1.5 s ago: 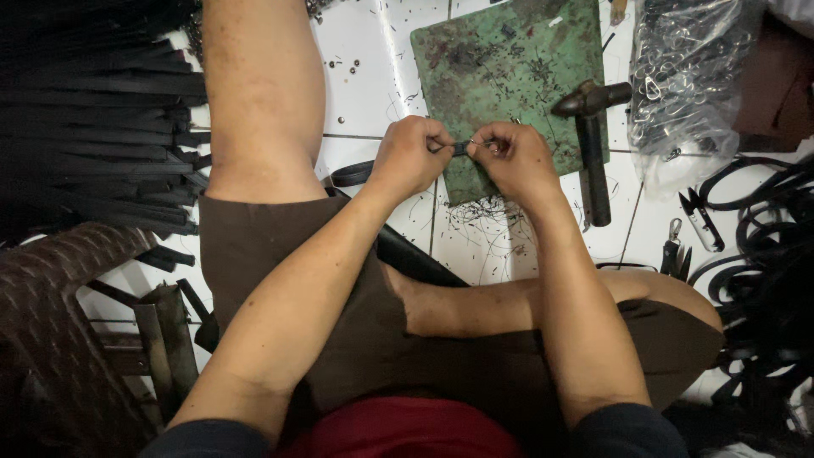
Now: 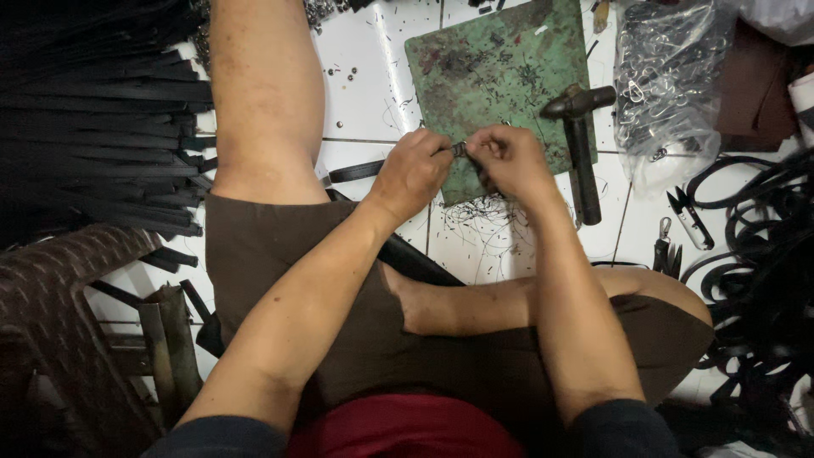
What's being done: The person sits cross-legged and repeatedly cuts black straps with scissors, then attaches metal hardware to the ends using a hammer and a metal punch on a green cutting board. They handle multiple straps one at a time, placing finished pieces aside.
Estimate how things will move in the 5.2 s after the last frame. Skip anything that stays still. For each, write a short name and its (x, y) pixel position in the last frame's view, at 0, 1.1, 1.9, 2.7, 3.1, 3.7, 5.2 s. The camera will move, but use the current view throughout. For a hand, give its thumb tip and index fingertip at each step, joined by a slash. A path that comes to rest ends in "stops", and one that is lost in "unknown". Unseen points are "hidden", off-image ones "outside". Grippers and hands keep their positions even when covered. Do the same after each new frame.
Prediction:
hammer with dark handle: (579, 137) (579, 137) (579, 137) (579, 137) (579, 137) (525, 169) (570, 139)
thin metal punch: hidden (547, 137) (481, 145) (470, 151) (462, 148) (465, 154) (467, 179)
left hand: (448, 158)/(448, 160) (449, 160)/(447, 162) (444, 160)/(448, 149) (452, 151)/(465, 128) (463, 151)/(471, 143) (455, 157)/(467, 152) (449, 161)/(441, 145)
right hand: (472, 150)/(469, 146) (529, 134)/(534, 116) (477, 142)/(471, 143) (458, 151)/(455, 152) (493, 147)/(508, 125) (533, 191)/(532, 165) (477, 195)/(473, 188)

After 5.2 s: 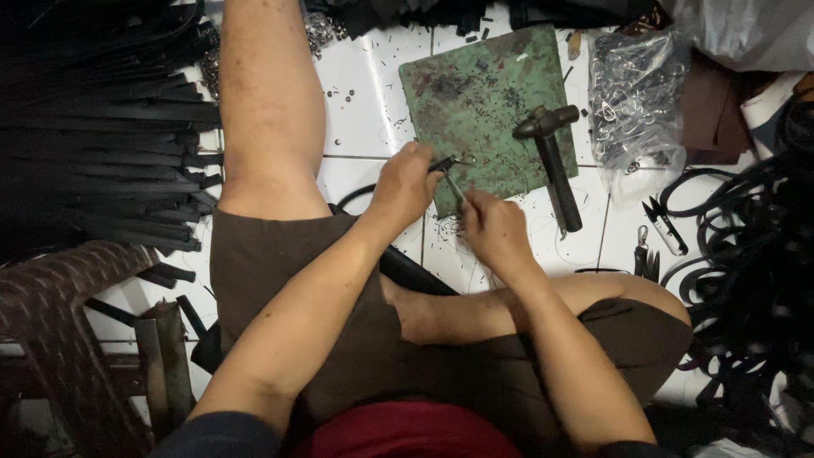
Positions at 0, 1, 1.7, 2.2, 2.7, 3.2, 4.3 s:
thin metal punch: (457, 191) (461, 255) (505, 167) (514, 146) (511, 146) (516, 156) (516, 156)
black strap loop with snap hook: (373, 190) (453, 250) outside hidden hidden hidden hidden
black strap: hidden hidden hidden hidden (183, 182) (260, 246) (315, 293)
left hand: (439, 175)/(431, 161) (445, 255)/(452, 246) outside outside (160, 193)/(146, 181) (351, 252)/(346, 253) (458, 254)/(472, 250)
right hand: (466, 207)/(462, 201) (455, 269)/(451, 281) (505, 180)/(513, 184) (512, 160)/(523, 158) (511, 171)/(519, 159) (460, 233)/(448, 223) (500, 267)/(498, 253)

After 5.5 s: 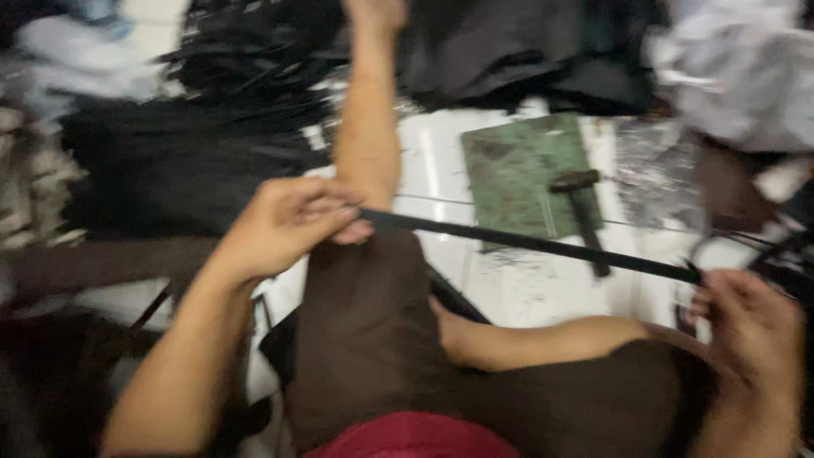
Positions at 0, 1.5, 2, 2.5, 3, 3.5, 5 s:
black strap: (509, 239) (433, 246) (397, 263) (380, 284) (376, 307) (372, 316) (369, 310)
metal snap hook: hidden (671, 226) (687, 247) (639, 269) (559, 311) (519, 330) (508, 311)
left hand: (350, 220)/(359, 205) (508, 272)/(523, 245) (486, 256)/(494, 250) (480, 278)/(489, 277) (483, 305)/(495, 310) (481, 336)/(493, 340) (490, 314)/(495, 310)
right hand: (709, 277)/(709, 278) (665, 234)/(671, 223) (682, 247)/(686, 248) (617, 270)/(634, 261) (528, 304)/(543, 298) (524, 316)/(519, 312) (503, 309)/(496, 308)

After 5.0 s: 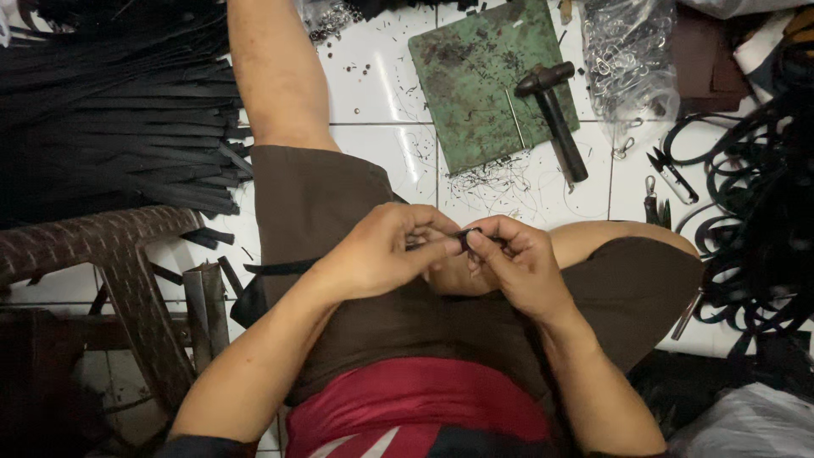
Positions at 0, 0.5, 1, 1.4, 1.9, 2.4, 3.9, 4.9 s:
black strap: (326, 265) (342, 259) (342, 254) (394, 215) (327, 127) (425, 133) (385, 143) (387, 144)
metal snap hook: (476, 237) (489, 234) (495, 234) (516, 214) (468, 132) stops
left hand: (457, 244)/(462, 239) (460, 236)/(463, 230) (465, 237)/(471, 235) (367, 217)/(375, 215) (231, 114)/(230, 103) (419, 127)/(421, 109) (445, 137)/(448, 137) (447, 138)/(450, 139)
right hand: (471, 236)/(463, 236) (472, 242)/(471, 234) (478, 245)/(477, 239) (501, 213)/(501, 212) (454, 133)/(459, 139) (455, 133)/(465, 131) (462, 132)/(464, 128) (468, 133)/(471, 128)

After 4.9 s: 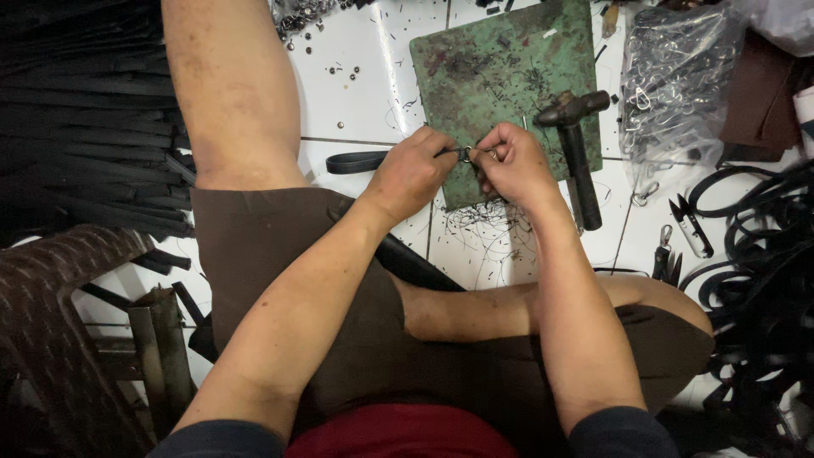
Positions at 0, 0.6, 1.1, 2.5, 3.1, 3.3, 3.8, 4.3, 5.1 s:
thin metal punch: (524, 126) (524, 126) (524, 126) (521, 135) (557, 151) (550, 154) (506, 149) (495, 148) (484, 151)
left hand: (450, 160)/(453, 161) (453, 161)/(453, 162) (454, 161)/(453, 163) (453, 161)/(452, 163) (455, 160)/(454, 163) (454, 159)/(455, 161) (453, 159)/(453, 161) (452, 158)/(458, 146) (451, 161)/(449, 143)
right hand: (475, 156)/(479, 149) (469, 158)/(469, 154) (476, 158)/(470, 154) (530, 161)/(534, 157) (542, 164)/(545, 136) (531, 152)/(529, 139) (501, 144)/(488, 145) (487, 146)/(479, 147) (475, 146)/(469, 151)

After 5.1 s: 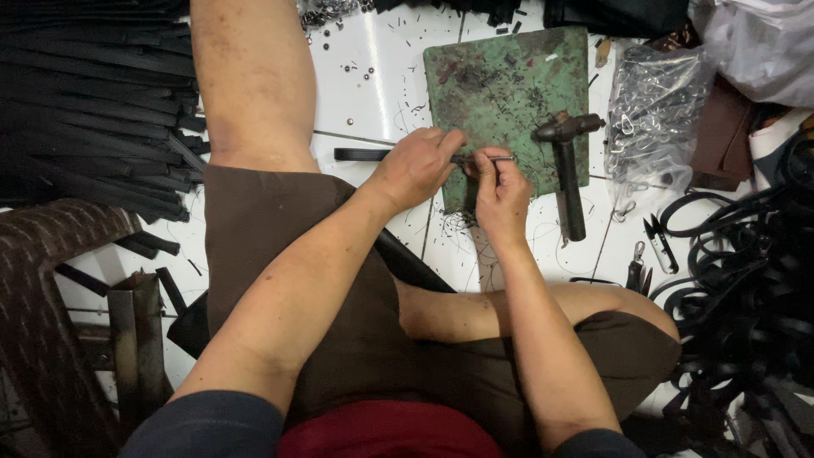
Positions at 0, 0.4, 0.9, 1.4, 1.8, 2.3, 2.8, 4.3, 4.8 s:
hammer with dark handle: (566, 164) (566, 164) (566, 164) (573, 159) (542, 185) (514, 200) (579, 144) (572, 172) (572, 172)
thin metal punch: (485, 159) (482, 160) (480, 159) (478, 161) (476, 162) (473, 165) (460, 155) (504, 185) (511, 164)
black strap: (383, 155) (382, 155) (392, 157) (391, 158) (389, 160) (392, 159) (387, 156) (282, 268) (260, 200)
left hand: (454, 166)/(455, 148) (453, 165)/(455, 146) (481, 165)/(492, 145) (471, 165)/(479, 160) (467, 166)/(474, 163) (460, 169)/(470, 163) (449, 164)/(453, 151) (409, 341)/(414, 302) (369, 278)/(379, 242)
right hand: (482, 153)/(475, 157) (480, 154)/(472, 159) (469, 161)/(468, 160) (552, 160)/(580, 146) (542, 194)/(532, 182) (523, 206)/(516, 192) (566, 149)/(576, 132) (504, 179)/(510, 172) (501, 161)/(511, 151)

